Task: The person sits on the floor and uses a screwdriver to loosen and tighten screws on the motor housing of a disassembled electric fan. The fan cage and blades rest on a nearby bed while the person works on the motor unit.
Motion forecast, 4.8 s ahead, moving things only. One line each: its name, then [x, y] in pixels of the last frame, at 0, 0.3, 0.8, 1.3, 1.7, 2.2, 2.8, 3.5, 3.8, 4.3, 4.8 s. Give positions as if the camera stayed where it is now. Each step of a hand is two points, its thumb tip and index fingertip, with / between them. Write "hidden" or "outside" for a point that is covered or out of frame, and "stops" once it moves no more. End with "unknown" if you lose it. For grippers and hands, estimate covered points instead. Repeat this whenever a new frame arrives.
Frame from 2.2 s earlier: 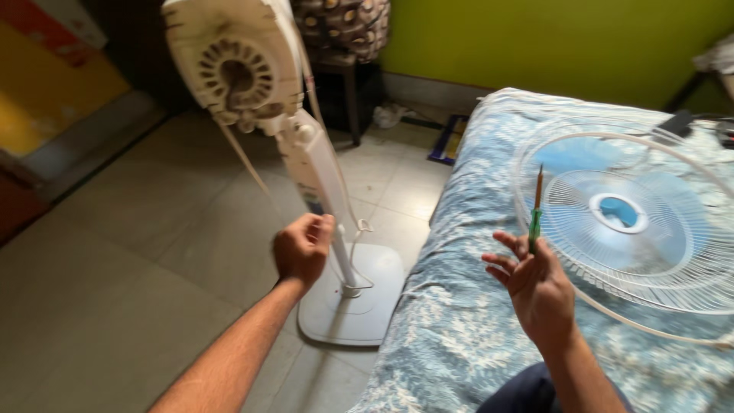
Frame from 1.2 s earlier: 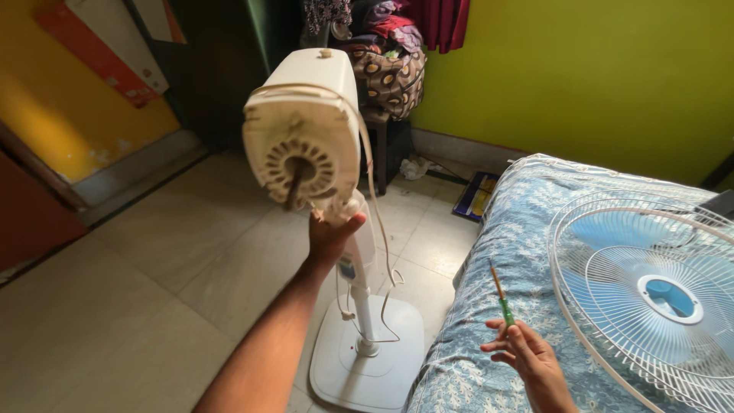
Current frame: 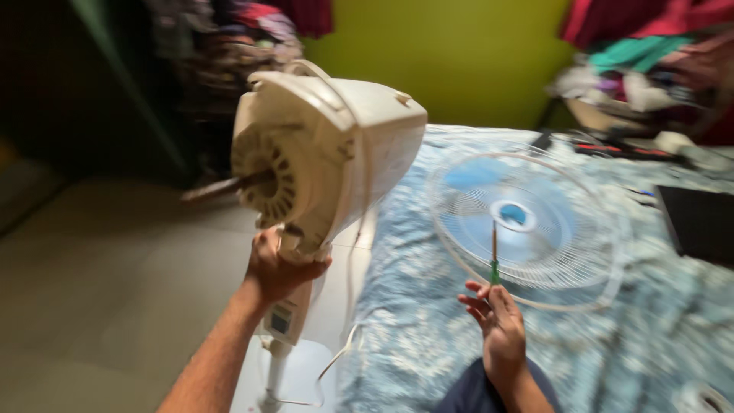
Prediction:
white pedestal fan body: [287, 307] [352, 300] [426, 344] [377, 347] [355, 351] [306, 331] [286, 329] [284, 331] [286, 342] [296, 381] [269, 366]
green-handled screwdriver: [494, 262] [657, 272] outside [696, 374] [617, 289] [510, 255] [433, 267] [452, 265] [495, 302] [442, 311] [447, 307]
left hand: [327, 258]/[320, 235] [412, 262]/[402, 242] [487, 369]/[482, 336] [455, 402]/[443, 364] [443, 391]/[421, 349] [385, 350]/[368, 317] [362, 347]/[348, 313] [362, 356]/[351, 320] [365, 370]/[353, 332] outside/[339, 393] outside/[364, 340]
right hand: [499, 280]/[482, 289] [641, 304]/[613, 308] outside outside/[652, 406] [638, 333]/[618, 351] [516, 268]/[505, 288] [439, 269]/[433, 278] [457, 272]/[441, 270] [502, 313]/[490, 322] [464, 324]/[455, 346] [464, 320]/[455, 345]

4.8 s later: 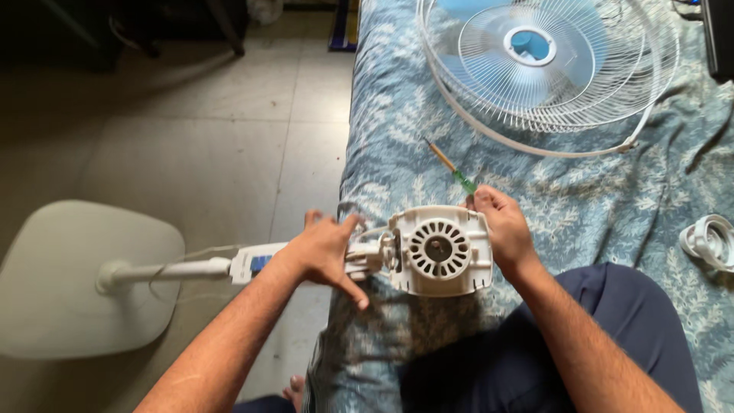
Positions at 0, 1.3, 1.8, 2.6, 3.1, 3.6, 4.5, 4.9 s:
white pedestal fan body: [264, 263] [277, 278] [280, 280] [273, 274] [271, 274] [275, 274] [274, 268] [274, 268]
green-handled screwdriver: [454, 170] [444, 177] [438, 180] [451, 177] [461, 188] [482, 243] [474, 249] [466, 253]
left hand: [360, 307]/[362, 220] [406, 308]/[384, 215] [404, 309]/[379, 214] [414, 300]/[386, 206] [417, 305]/[389, 209] [438, 285]/[420, 205] [431, 285]/[430, 217] [431, 286]/[431, 221]
right hand: [475, 181]/[466, 209] [463, 186]/[451, 212] [457, 187]/[446, 215] [466, 181]/[454, 208] [484, 198]/[474, 197] [512, 253]/[504, 216] [490, 256]/[481, 230] [480, 259]/[474, 238]

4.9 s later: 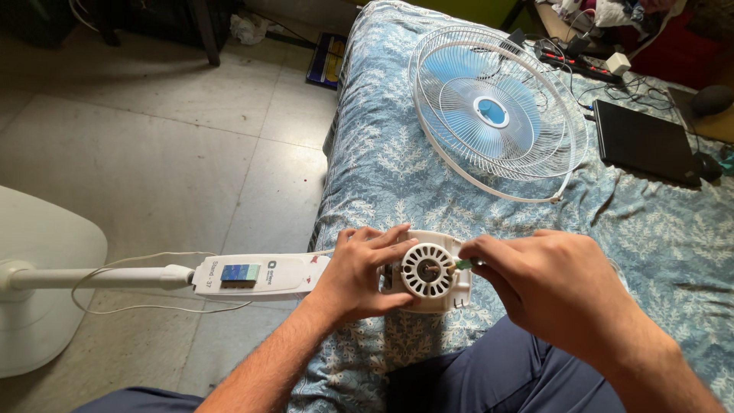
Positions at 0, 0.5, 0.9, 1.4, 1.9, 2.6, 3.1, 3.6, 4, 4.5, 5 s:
white pedestal fan body: [255, 274] [255, 272] [255, 271] [258, 271] [258, 270] [256, 268] [257, 268] [255, 269] [256, 269] [255, 272] [260, 257]
green-handled screwdriver: [461, 265] [468, 271] [463, 268] [465, 271] [460, 269] [456, 269] [453, 272] [455, 270] [455, 275] [459, 262] [450, 220]
left hand: [408, 303]/[415, 243] [412, 301]/[417, 246] [412, 301]/[420, 248] [411, 302]/[419, 247] [411, 302]/[420, 248] [413, 303]/[421, 249] [413, 302]/[421, 248] [412, 301]/[420, 248] [413, 301]/[420, 246] [410, 299]/[414, 246] [402, 248]/[397, 225]
right hand: [473, 271]/[469, 253] [495, 283]/[479, 270] [493, 286]/[473, 264] [507, 286]/[479, 267] [504, 286]/[475, 265] [502, 285]/[472, 267] [499, 293]/[478, 280] [493, 289]/[483, 286] [465, 290]/[492, 286] [473, 267]/[474, 262] [448, 213]/[486, 219]

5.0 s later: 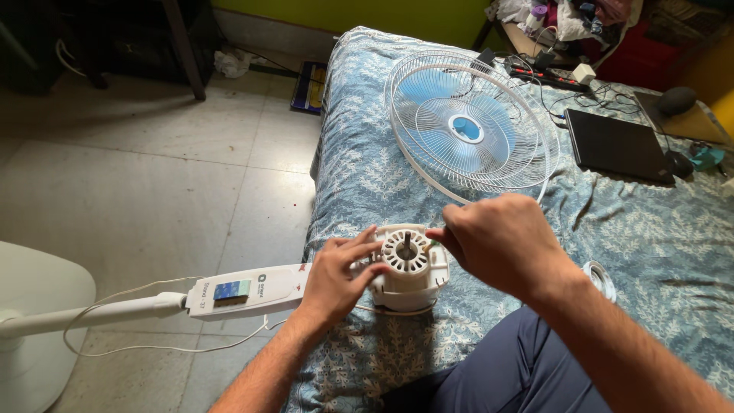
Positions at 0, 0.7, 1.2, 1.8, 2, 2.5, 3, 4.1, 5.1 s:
left hand: [387, 270]/[381, 248] [379, 272]/[367, 241] [367, 278]/[364, 265] [356, 257]/[358, 247] [350, 250]/[347, 230] [361, 250]/[362, 248] [363, 246]/[366, 252] [360, 255]/[361, 248] [363, 261]/[363, 250]
right hand: [425, 235]/[462, 238] [408, 216]/[443, 218] [408, 221]/[436, 227] [416, 223]/[447, 230] [416, 226]/[447, 231] [424, 246]/[457, 248] [430, 244]/[457, 244] [430, 243]/[457, 245] [446, 234]/[470, 242]

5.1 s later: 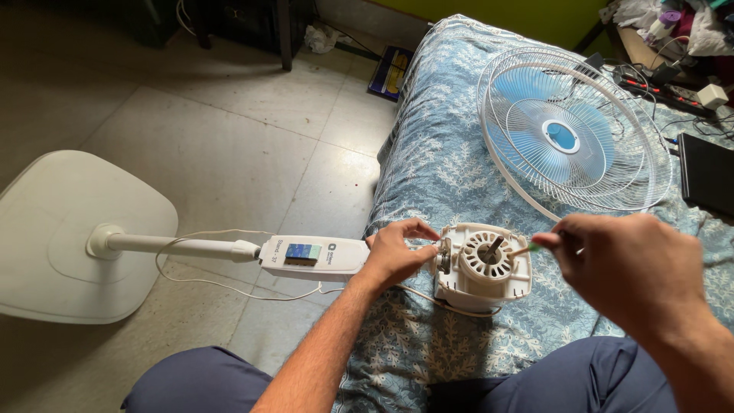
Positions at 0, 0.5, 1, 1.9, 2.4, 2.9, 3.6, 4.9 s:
green-handled screwdriver: [530, 248] [516, 221] [491, 234] [494, 237] [482, 236] [485, 238] [502, 233] [578, 243]
left hand: [434, 252]/[434, 241] [435, 242]/[431, 245] [441, 243]/[435, 241] [442, 233]/[429, 250] [441, 249]/[437, 242] [442, 249]/[438, 237] [427, 253]/[439, 231] [425, 244]/[445, 247]
right hand: [544, 241]/[567, 255] [540, 230]/[538, 218] [517, 244]/[500, 228] [513, 249]/[503, 232] [496, 244]/[487, 227] [514, 253]/[498, 228] [539, 245]/[518, 219] [606, 252]/[600, 232]

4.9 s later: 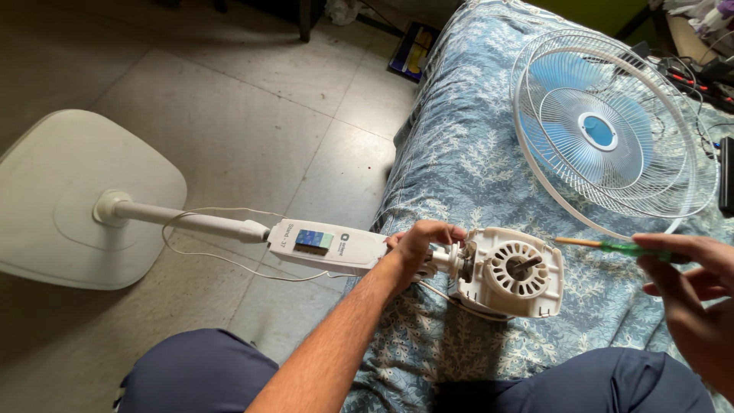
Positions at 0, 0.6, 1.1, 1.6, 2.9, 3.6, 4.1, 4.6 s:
green-handled screwdriver: [614, 247] [587, 268] [576, 293] [563, 308] [546, 306] [544, 298] [535, 274] [538, 284]
left hand: [444, 236]/[464, 239] [504, 316]/[518, 255] [491, 349]/[518, 285] [491, 344]/[520, 279] [493, 337]/[520, 273] [494, 330]/[522, 267] [501, 324]/[515, 254] [502, 324]/[519, 254]
right hand: [645, 259]/[640, 238] [618, 275]/[601, 255] [595, 306]/[595, 283] [605, 327]/[585, 311] [617, 337]/[592, 321] [591, 321]/[581, 314] [597, 276]/[603, 267] [593, 289]/[627, 294]

